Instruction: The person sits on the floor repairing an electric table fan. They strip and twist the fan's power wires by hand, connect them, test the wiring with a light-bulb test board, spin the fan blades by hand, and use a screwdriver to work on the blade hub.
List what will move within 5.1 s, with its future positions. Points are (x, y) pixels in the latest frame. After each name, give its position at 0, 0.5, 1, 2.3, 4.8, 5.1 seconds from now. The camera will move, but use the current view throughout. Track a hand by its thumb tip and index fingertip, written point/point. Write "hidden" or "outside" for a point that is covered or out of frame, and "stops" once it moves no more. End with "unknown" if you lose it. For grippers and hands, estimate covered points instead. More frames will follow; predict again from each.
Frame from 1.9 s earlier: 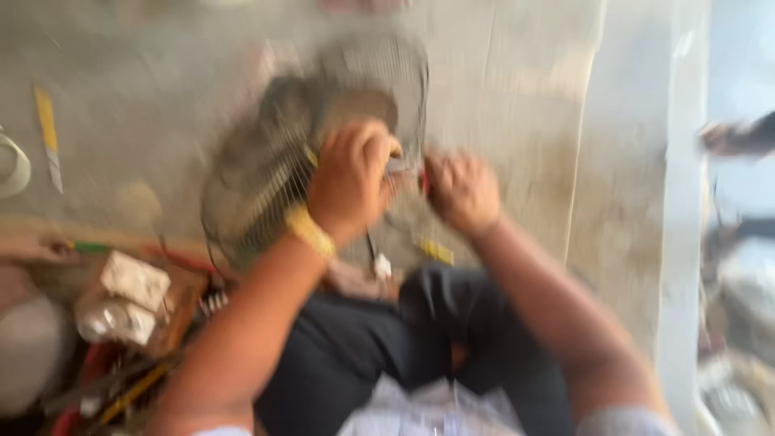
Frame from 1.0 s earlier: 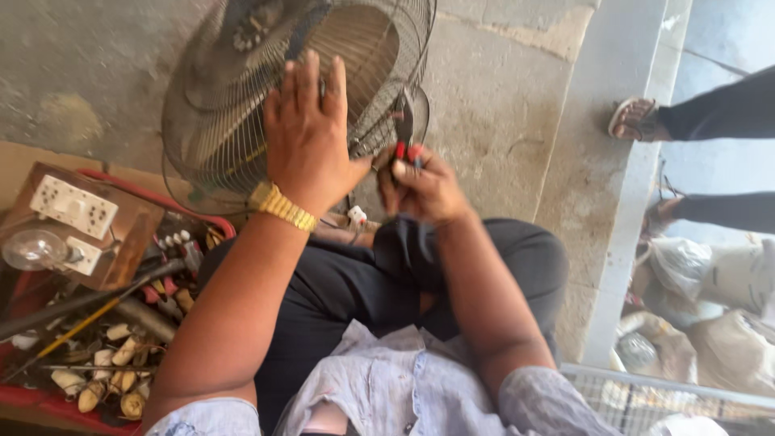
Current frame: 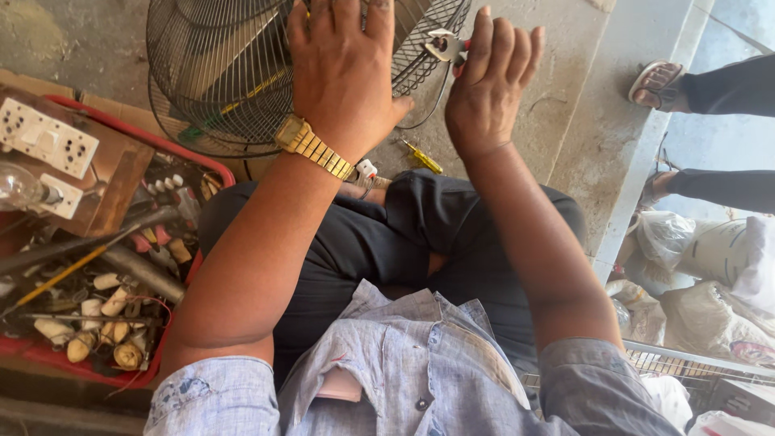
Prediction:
red-handled pliers: (452, 48) (452, 50) (599, 29) (443, 115) hidden hidden
round wire front fan grille: (260, 48) hidden hidden outside (666, 280) (685, 358)
table fan with metal blades: (309, 42) hidden hidden (348, 57) stops
right hand: (475, 64)/(489, 12) (472, 55)/(471, 43) (573, 48)/(558, 31) (415, 127)/(424, 99) (772, 376)/(766, 367) (671, 411)/(664, 404)

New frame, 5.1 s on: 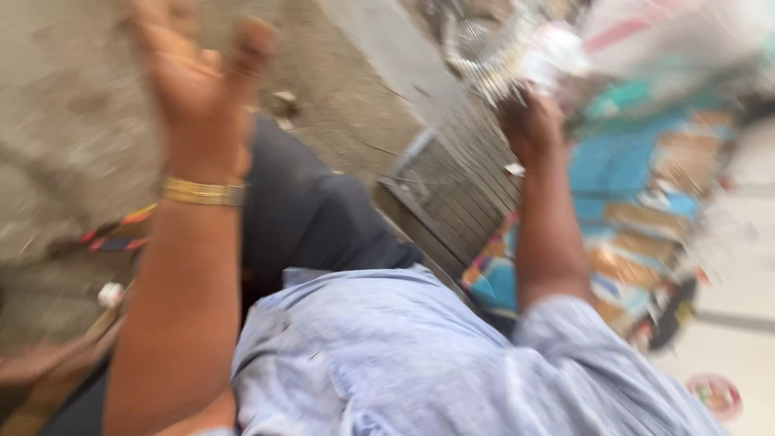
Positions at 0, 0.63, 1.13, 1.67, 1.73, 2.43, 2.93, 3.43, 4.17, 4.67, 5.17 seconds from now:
round wire front fan grille: (472, 48) (450, 124) (454, 118) (364, 128) stops
white power plug with black cord: (110, 294) (110, 294) (110, 294) (44, 351) (34, 360) outside outside outside outside outside outside
left hand: (253, 62)/outside outside outside (125, 242)/(140, 239) (124, 235)/(139, 231) outside outside outside outside unknown
right hand: (526, 85)/(518, 87) (430, 180)/(431, 177) (462, 104)/(467, 85) (75, 170)/(59, 153) (82, 165)/(71, 151) (78, 142)/(79, 133) (106, 167)/(102, 146) (114, 168)/(106, 148) (116, 175)/(108, 155) (122, 181)/(112, 162) (124, 202)/(115, 181)

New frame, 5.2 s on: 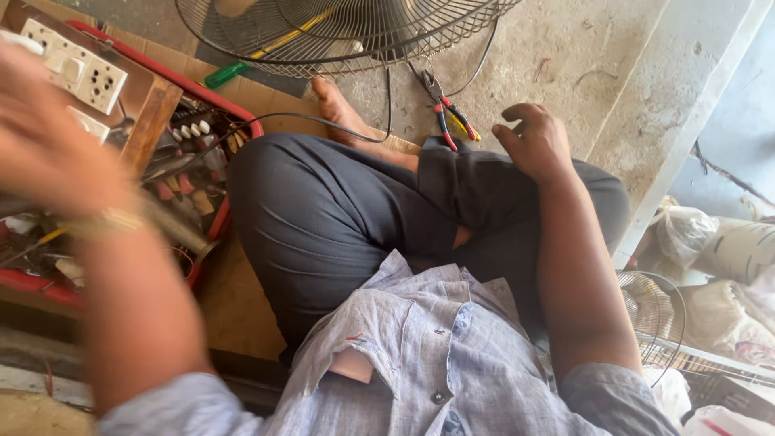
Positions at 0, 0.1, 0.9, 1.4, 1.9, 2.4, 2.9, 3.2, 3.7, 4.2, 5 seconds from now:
table fan with metal blades: (369, 15) (369, 15) (369, 15) outside outside outside stops
white power plug with black cord: (22, 42) (22, 42) (22, 42) (22, 42) (22, 42) (22, 42) (18, 32) (16, 27) (12, 18) hidden hidden
left hand: (83, 64)/(67, 57) (224, 141)/(212, 133) (428, 41)/(352, 32) (434, 27)/(358, 24) (435, 24)/(357, 26) (364, 91)/(346, 73) (46, 5)/outside (65, 17)/(40, 21) outside (89, 60)/(76, 51) (92, 52)/(86, 40)
right hand: (496, 131)/(507, 118) (494, 132)/(504, 119) (433, 51)/(431, 33) (441, 37)/(442, 35) (448, 62)/(457, 54) (471, 65)/(481, 49) (444, 94)/(456, 81) (443, 109)/(451, 94) (440, 110)/(448, 97) stops

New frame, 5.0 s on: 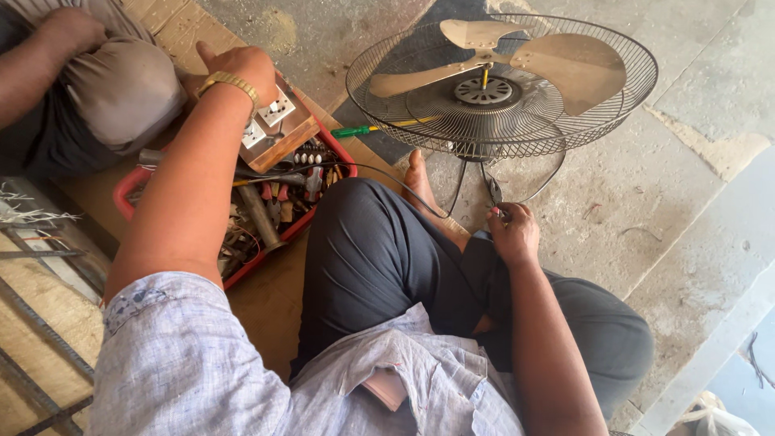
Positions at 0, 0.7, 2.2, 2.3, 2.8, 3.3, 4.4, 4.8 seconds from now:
table fan with metal blades: (486, 93) (486, 93) (483, 98) (480, 97) (467, 93) (477, 99) (453, 102) (479, 101)
left hand: (265, 91)/(265, 84) (289, 112)/(274, 89) (503, 139)/(472, 121) (503, 141)/(471, 125) (487, 149)/(454, 140) (489, 147)/(466, 127) (476, 142)/(449, 134) (472, 130)/(462, 117)
right hand: (491, 213)/(500, 208) (488, 217)/(496, 209) (475, 213)/(486, 201) (472, 213)/(484, 201) (467, 215)/(481, 203) (465, 215)/(478, 202) (457, 215)/(469, 202) (497, 165)/(518, 140)

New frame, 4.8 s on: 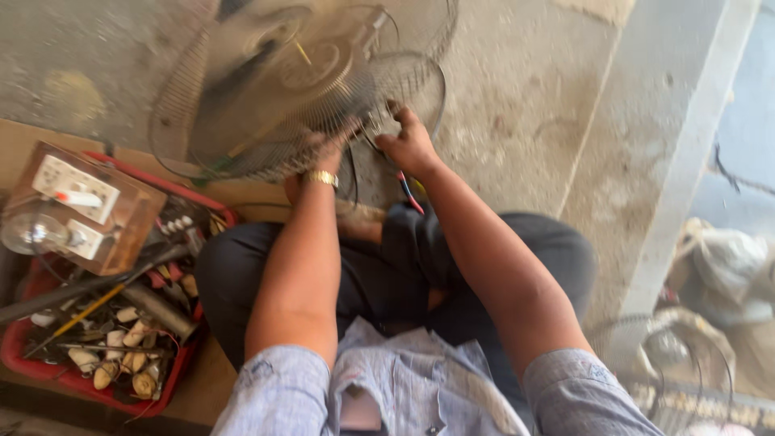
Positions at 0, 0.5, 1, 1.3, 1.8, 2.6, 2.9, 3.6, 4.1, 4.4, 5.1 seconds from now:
left hand: (333, 103)/(321, 89) (363, 112)/(336, 96) (356, 108)/(339, 92) (338, 109)/(317, 97) (373, 116)/(307, 97) (375, 115)/(304, 102) (373, 118)/(318, 101) (375, 116)/(314, 106) (373, 106)/(294, 96) (374, 110)/(303, 98) (374, 117)/(334, 94)
right hand: (372, 133)/(383, 92) (365, 106)/(357, 59) (362, 119)/(371, 68) (398, 120)/(405, 96) (406, 176)/(413, 154) (394, 173)/(401, 158) (394, 174)/(401, 159) (391, 174)/(398, 162) (387, 167)/(393, 153) (389, 170)/(397, 163) (387, 154)/(393, 131)

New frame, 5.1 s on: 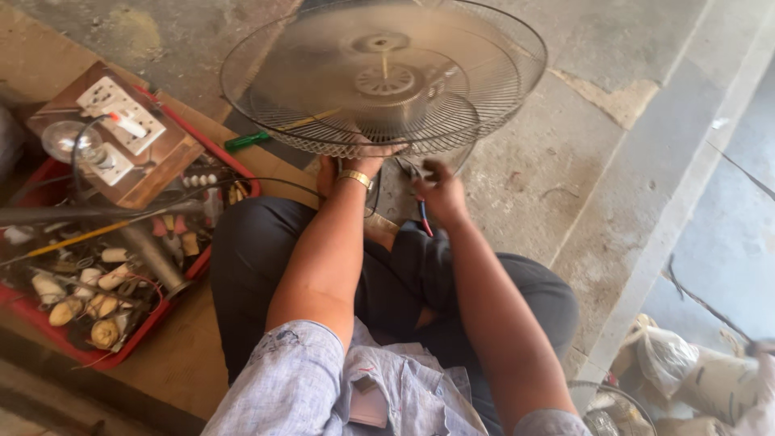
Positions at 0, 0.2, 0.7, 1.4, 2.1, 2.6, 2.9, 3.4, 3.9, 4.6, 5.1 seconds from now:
white power plug with black cord: (128, 125) (128, 125) (128, 125) (128, 125) (137, 128) (142, 131) (146, 132) (106, 100) hidden hidden (163, 113)
left hand: (412, 140)/(378, 110) (412, 128)/(382, 94) (415, 131)/(367, 96) (215, 183)/(219, 173) (134, 140)/(99, 127) (132, 141)/(99, 127) (154, 153)/(121, 136) (116, 129)/(92, 114) (102, 128)/(106, 118) (149, 147)/(119, 110) (386, 190)/(379, 167)
right hand: (413, 176)/(422, 158) (421, 155)/(436, 162) (415, 122)/(408, 104) (412, 133)/(417, 107) (380, 140)/(418, 90) (379, 138)/(398, 103) (382, 140)/(416, 96) (383, 147)/(396, 129) (388, 131)/(394, 115) (395, 126)/(404, 107) (438, 100)/(405, 95)

